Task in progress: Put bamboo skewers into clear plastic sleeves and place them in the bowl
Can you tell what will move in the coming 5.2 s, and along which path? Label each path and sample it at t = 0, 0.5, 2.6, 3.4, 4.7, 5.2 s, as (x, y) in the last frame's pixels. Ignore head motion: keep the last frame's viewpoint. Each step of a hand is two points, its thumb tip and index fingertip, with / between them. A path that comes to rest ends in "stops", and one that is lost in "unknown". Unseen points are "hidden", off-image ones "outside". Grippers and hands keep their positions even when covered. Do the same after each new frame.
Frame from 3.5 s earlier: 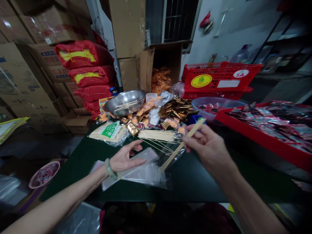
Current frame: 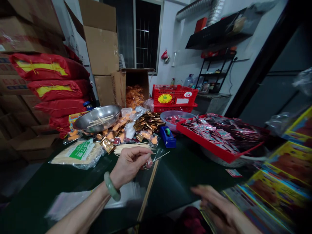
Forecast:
small bunch of bamboo skewers: (148, 190) (153, 204) (88, 162) (88, 162) hidden hidden
clear plastic sleeve: (147, 189) (150, 202) (89, 163) (89, 163) hidden hidden
left hand: (152, 156)/(154, 155) (150, 167)/(150, 165) (128, 160)/(129, 163) (124, 159)/(123, 158) (115, 168)/(118, 169) (97, 174)/(95, 171)
right hand: (201, 207)/(195, 193) (158, 172)/(157, 169) (165, 161)/(161, 161) (138, 146)/(140, 151) unknown

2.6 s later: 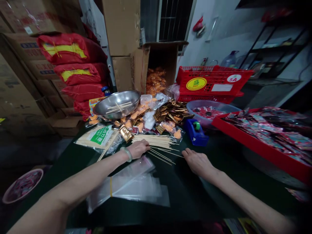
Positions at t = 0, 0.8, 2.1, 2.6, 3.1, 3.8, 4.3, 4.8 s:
small bunch of bamboo skewers: hidden (168, 140) hidden hidden (228, 185) (178, 172) (176, 165) (191, 169)
clear plastic sleeve: hidden hidden hidden (115, 146) (117, 206) (125, 200) (121, 200) (120, 199)
left hand: (147, 152)/(147, 155) (144, 152)/(142, 151) (134, 160)/(137, 161) (115, 161)/(113, 158) (132, 172)/(131, 164) (136, 175)/(139, 148) (139, 183)/(152, 155) (140, 187)/(155, 153)
right hand: (191, 160)/(185, 159) (164, 142)/(165, 147) unknown

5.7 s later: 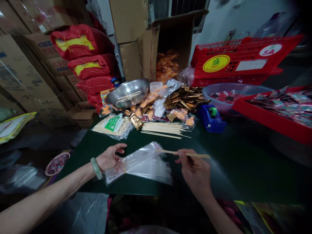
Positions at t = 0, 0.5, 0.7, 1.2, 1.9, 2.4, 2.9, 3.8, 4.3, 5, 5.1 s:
small bunch of bamboo skewers: (184, 154) (185, 155) (186, 154) (188, 156) (197, 153) (185, 154) (184, 151) (187, 148) (187, 140) (173, 132) (174, 132)
clear plastic sleeve: (134, 161) (135, 162) (136, 162) (134, 167) (143, 159) (140, 167) (136, 164) (137, 163) (144, 159) (170, 142) (173, 135)
left hand: (124, 166)/(128, 147) (147, 155)/(156, 154) (143, 156)/(147, 154) (144, 152)/(144, 152) (148, 159)/(145, 163) (148, 158)/(150, 161) (144, 157)/(150, 158) (146, 152)/(143, 157) (151, 150)/(150, 155) (170, 128)/(173, 131) (170, 121)/(176, 116)
right hand: (180, 151)/(176, 156) (181, 152)/(177, 157) (183, 152)/(179, 157) (185, 153)/(180, 156) (193, 150)/(191, 153) (184, 150)/(182, 154) (185, 147)/(183, 152) (185, 144)/(184, 147) (179, 138)/(180, 143) (180, 125)/(176, 121) (179, 119)/(175, 119)

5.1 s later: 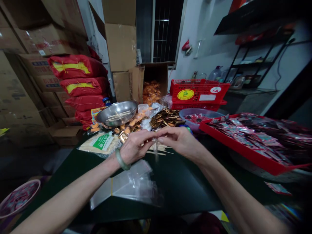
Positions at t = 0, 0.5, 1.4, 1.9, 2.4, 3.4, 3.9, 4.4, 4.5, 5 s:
small bunch of bamboo skewers: (156, 149) (137, 160) (151, 175) (151, 194) (160, 190) (172, 210) (166, 194) (165, 217) (164, 215) (157, 215)
clear plastic sleeve: (156, 151) (136, 162) (150, 177) (153, 192) (160, 189) (173, 206) (166, 193) (163, 215) (163, 212) (159, 211)
left hand: (153, 140)/(158, 136) (154, 137)/(152, 142) (163, 148)/(169, 153) (170, 157)/(174, 160) (169, 149)/(168, 150) (177, 163)/(177, 162) (179, 153)/(176, 156) (171, 168)/(170, 166) (169, 168)/(169, 167) (163, 165)/(170, 174)
right hand: (159, 139)/(157, 139) (156, 134)/(157, 133) (168, 143)/(164, 147) (187, 141)/(184, 145) (228, 207)/(220, 202) unknown

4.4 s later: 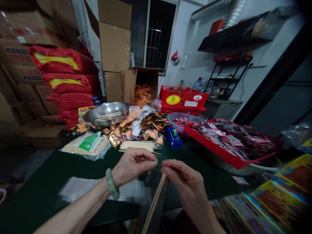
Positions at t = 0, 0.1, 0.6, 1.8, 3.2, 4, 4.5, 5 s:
small bunch of bamboo skewers: (154, 203) (154, 201) (148, 202) (112, 115) (114, 115) hidden hidden hidden
clear plastic sleeve: (153, 201) (152, 199) (149, 199) (112, 115) (114, 115) hidden hidden hidden
small bunch of bamboo skewers: hidden hidden hidden hidden (153, 147) (165, 145) (173, 151) (174, 154)
left hand: (159, 164)/(158, 163) (157, 164)/(158, 164) (152, 162)/(158, 170) (115, 105)/(115, 104) (157, 154)/(156, 157) (161, 141)/(159, 145) (149, 154)/(151, 156) (128, 173)/(130, 175)
right hand: (165, 170)/(162, 166) (165, 170)/(161, 167) (165, 164)/(160, 166) (151, 152)/(147, 151) (155, 147)/(154, 148) (167, 142)/(168, 151) (174, 145)/(174, 150) (169, 152)/(171, 157)

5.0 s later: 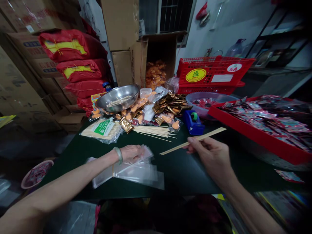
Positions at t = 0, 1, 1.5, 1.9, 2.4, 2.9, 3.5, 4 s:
small bunch of bamboo skewers: (193, 141) (166, 142) (156, 144) (151, 148) (147, 150) (148, 145) (138, 150) (160, 154)
clear plastic sleeve: (127, 164) (127, 165) (127, 165) (128, 164) (136, 159) (138, 151) (136, 150) (159, 156)
left hand: (140, 157)/(142, 158) (142, 154)/(138, 159) (142, 156)/(139, 162) (141, 154)/(139, 157) (148, 146)/(145, 140) (149, 137)/(146, 133) (155, 132)/(151, 129) (156, 140)/(156, 126)
right hand: (187, 139)/(188, 143) (164, 137)/(166, 140) (153, 141)/(154, 144) (154, 141)/(154, 145) (149, 143)/(150, 149) (159, 135)/(159, 134) (149, 138)/(151, 129) (158, 120)/(161, 122)

